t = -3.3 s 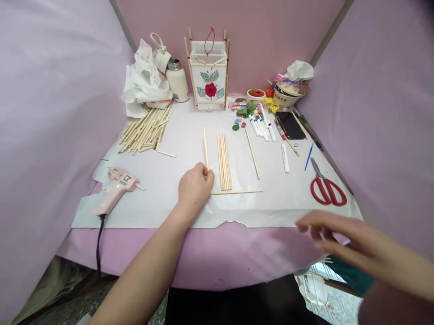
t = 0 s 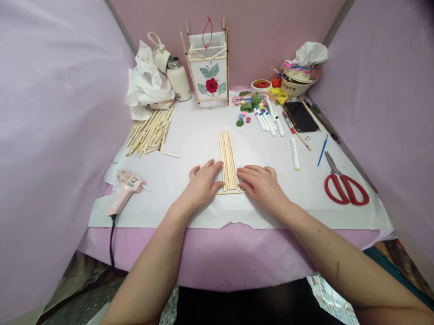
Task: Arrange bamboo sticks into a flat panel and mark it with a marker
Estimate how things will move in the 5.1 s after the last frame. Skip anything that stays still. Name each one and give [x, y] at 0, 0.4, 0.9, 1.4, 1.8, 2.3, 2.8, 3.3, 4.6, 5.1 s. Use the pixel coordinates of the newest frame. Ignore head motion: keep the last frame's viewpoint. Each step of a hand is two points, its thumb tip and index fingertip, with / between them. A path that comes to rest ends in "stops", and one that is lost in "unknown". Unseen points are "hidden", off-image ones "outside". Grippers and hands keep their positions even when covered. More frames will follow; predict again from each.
long bamboo stick: [235, 192] [236, 191] [234, 185] [233, 183] [233, 185] [235, 186] [267, 151] [271, 154] stops
left hand: [221, 182]/[224, 164] [216, 193]/[214, 183] [213, 190]/[215, 195] [212, 189]/[213, 194] [213, 189]/[213, 193] [216, 190]/[214, 192] [211, 170]/[208, 158] [213, 159]/[216, 148] [222, 160]/[228, 156] [225, 163]/[230, 161]
right hand: [242, 181]/[235, 178] [253, 194]/[252, 188] [257, 186]/[256, 192] [255, 184]/[256, 190] [256, 183]/[256, 190] [257, 184]/[257, 191] [281, 165]/[280, 170] [241, 157]/[235, 148] [236, 160]/[228, 155] [235, 165]/[229, 159]

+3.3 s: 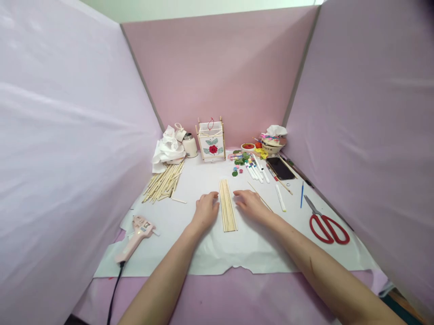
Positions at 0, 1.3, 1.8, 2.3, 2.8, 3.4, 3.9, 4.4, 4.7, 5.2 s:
long bamboo stick: [261, 198] [261, 198] [261, 198] [261, 198] [251, 193] [240, 241] [238, 237] [238, 236] [238, 236] [242, 237]
left hand: [216, 203]/[219, 194] [223, 204]/[229, 200] [226, 207]/[230, 205] [226, 211]/[231, 205] [219, 207]/[224, 196] [231, 243]/[230, 247] [228, 240]/[225, 245] stops
right hand: [239, 201]/[233, 194] [235, 204]/[229, 200] [234, 208]/[230, 203] [244, 206]/[239, 200] [264, 200]/[263, 203] [254, 240]/[257, 245] [249, 235]/[253, 241] [249, 235]/[254, 240] [248, 235]/[254, 241] [247, 219]/[248, 223]

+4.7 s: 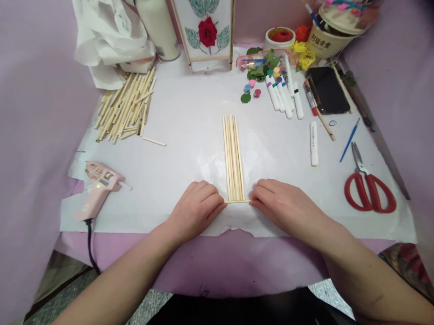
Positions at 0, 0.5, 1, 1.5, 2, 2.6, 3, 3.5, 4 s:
right hand: [253, 200]/[259, 206] [257, 181]/[257, 187] [235, 159]/[241, 165] [233, 157]/[239, 159] [235, 158]/[238, 160] [231, 156]/[237, 158] [236, 165]/[228, 151] [233, 166]/[226, 154] [240, 157]/[230, 141]

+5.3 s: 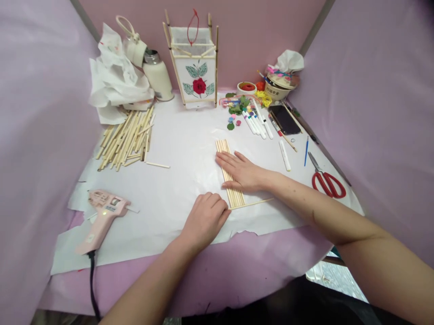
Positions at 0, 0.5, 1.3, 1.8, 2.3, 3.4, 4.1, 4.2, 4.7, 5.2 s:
long bamboo stick: [248, 205] [246, 205] [246, 203] [245, 202] [245, 202] [257, 166] [240, 160] stops
left hand: [228, 208]/[225, 214] [229, 208]/[225, 213] [228, 208]/[227, 210] [227, 208]/[226, 210] [227, 208]/[225, 210] [209, 190]/[208, 178] [224, 164]/[222, 153] stops

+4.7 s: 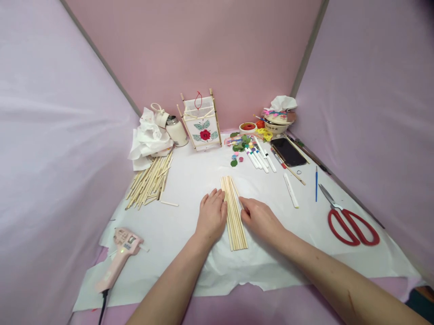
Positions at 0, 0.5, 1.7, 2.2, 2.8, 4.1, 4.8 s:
long bamboo stick: [239, 198] [239, 198] [248, 187] [234, 197] [231, 206] stops
left hand: [224, 203]/[226, 193] [225, 203]/[227, 193] [215, 200]/[220, 189] [210, 203]/[219, 197] [221, 205]/[224, 203] [223, 207]/[229, 207] [224, 206]/[229, 208]
right hand: [247, 210]/[243, 212] [247, 210]/[242, 211] [260, 197]/[253, 188] [253, 200]/[248, 198] [241, 202]/[238, 204] [242, 205]/[239, 207] [242, 204]/[239, 208]

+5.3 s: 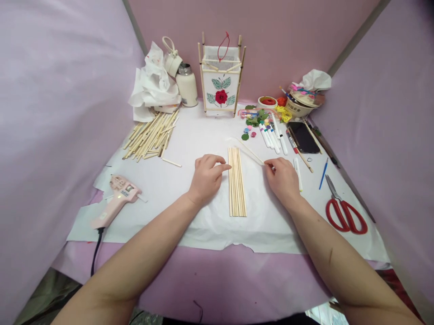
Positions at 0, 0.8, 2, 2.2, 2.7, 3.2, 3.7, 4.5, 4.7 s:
long bamboo stick: [252, 156] [258, 156] [270, 156] stops
left hand: [218, 169]/[231, 168] [227, 176]/[236, 177] [224, 179]/[228, 178] [226, 180]/[229, 179] [228, 181]/[230, 179] [230, 182]/[231, 179] [231, 182]/[231, 179] [229, 181]/[231, 179] [227, 175]/[230, 172]
right hand: [268, 166]/[264, 165] [264, 167]/[263, 163] [251, 180]/[248, 177] [251, 181]/[247, 177] [252, 181]/[247, 176] [251, 180]/[247, 176] [251, 180]/[247, 175] [277, 164]/[273, 162] [279, 163]/[274, 164]

